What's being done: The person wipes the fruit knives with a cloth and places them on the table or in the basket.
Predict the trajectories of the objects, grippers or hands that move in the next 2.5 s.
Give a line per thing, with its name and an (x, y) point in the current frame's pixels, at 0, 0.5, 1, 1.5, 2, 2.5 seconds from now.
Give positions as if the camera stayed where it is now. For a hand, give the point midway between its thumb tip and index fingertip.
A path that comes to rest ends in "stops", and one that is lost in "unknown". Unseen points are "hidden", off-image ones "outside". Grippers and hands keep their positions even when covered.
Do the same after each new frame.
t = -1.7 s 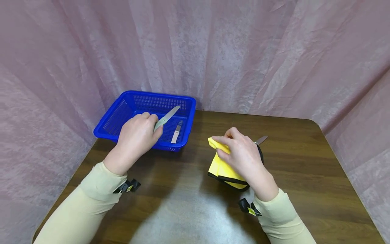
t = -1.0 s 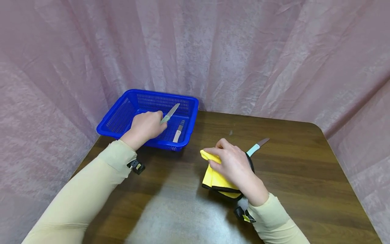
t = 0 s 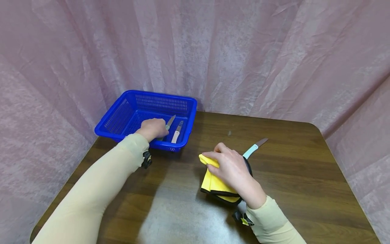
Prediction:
yellow cloth with black trim: (218, 180) (222, 178) (223, 177) (223, 178) (224, 177) (226, 177)
left hand: (163, 132) (163, 136) (164, 136) (163, 137) (163, 133) (167, 124)
right hand: (204, 160) (209, 158) (210, 157) (211, 157) (211, 157) (214, 156)

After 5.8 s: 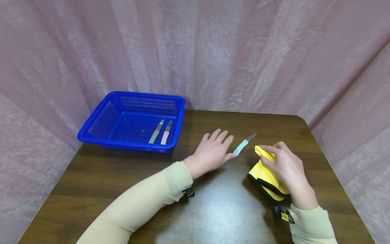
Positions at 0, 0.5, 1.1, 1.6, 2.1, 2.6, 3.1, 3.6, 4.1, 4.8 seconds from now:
light blue-handled fruit knife: (244, 144) (244, 144) (245, 143) (245, 143) (242, 145) (234, 149) (228, 152) stops
yellow cloth with black trim: (268, 174) (270, 175) (270, 176) (270, 176) (268, 177) (264, 177) (259, 177) (261, 177) stops
left hand: (232, 146) (237, 153) (237, 157) (236, 158) (233, 161) (223, 164) (215, 165) (217, 159) (220, 159) (217, 157)
right hand: (258, 152) (261, 153) (261, 154) (261, 155) (259, 155) (255, 155) (249, 155) (252, 155) stops

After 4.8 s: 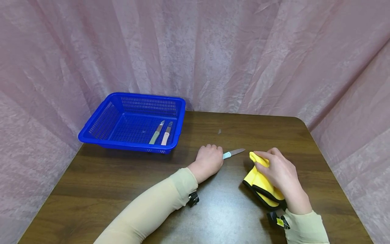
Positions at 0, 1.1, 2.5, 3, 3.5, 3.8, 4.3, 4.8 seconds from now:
light blue-handled fruit knife: (229, 155) (214, 151) (200, 139) stops
yellow cloth with black trim: (262, 180) (255, 177) (229, 161) (220, 156) (215, 159) stops
left hand: (217, 157) (203, 154) (188, 144) stops
right hand: (253, 158) (247, 154) (219, 138) (212, 134) (206, 136) stops

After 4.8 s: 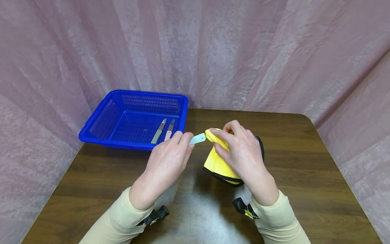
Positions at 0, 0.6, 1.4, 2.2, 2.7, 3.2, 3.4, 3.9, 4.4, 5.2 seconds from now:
yellow cloth with black trim: (222, 161) (225, 159) (228, 157) (232, 156) (235, 155) (229, 158) (227, 160) (222, 165) (222, 165) (227, 161)
right hand: (213, 137) (216, 135) (221, 133) (225, 132) (230, 130) (222, 134) (218, 136) (212, 141) (212, 141) (217, 136)

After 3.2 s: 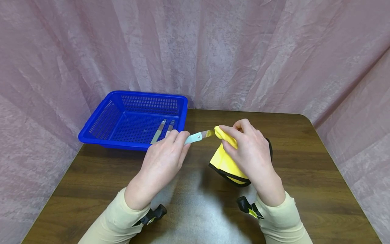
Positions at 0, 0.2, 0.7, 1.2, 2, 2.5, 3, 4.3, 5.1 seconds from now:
yellow cloth with black trim: (229, 158) (226, 160) (222, 165) (222, 165) (226, 161) (228, 159) (230, 158) (235, 157) (234, 155)
right hand: (221, 134) (217, 136) (211, 141) (212, 141) (217, 137) (219, 135) (222, 135) (227, 133) (229, 131)

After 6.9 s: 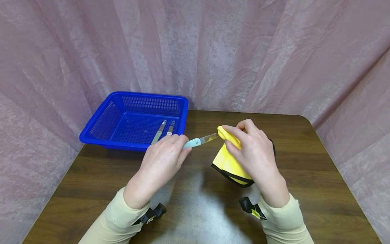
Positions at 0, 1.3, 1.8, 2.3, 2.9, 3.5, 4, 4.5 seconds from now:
yellow cloth with black trim: (231, 159) (221, 168) (221, 169) (222, 167) (226, 165) (229, 162) (232, 161) (235, 159)
right hand: (225, 134) (209, 145) (209, 146) (210, 145) (215, 142) (220, 138) (223, 136) (227, 135)

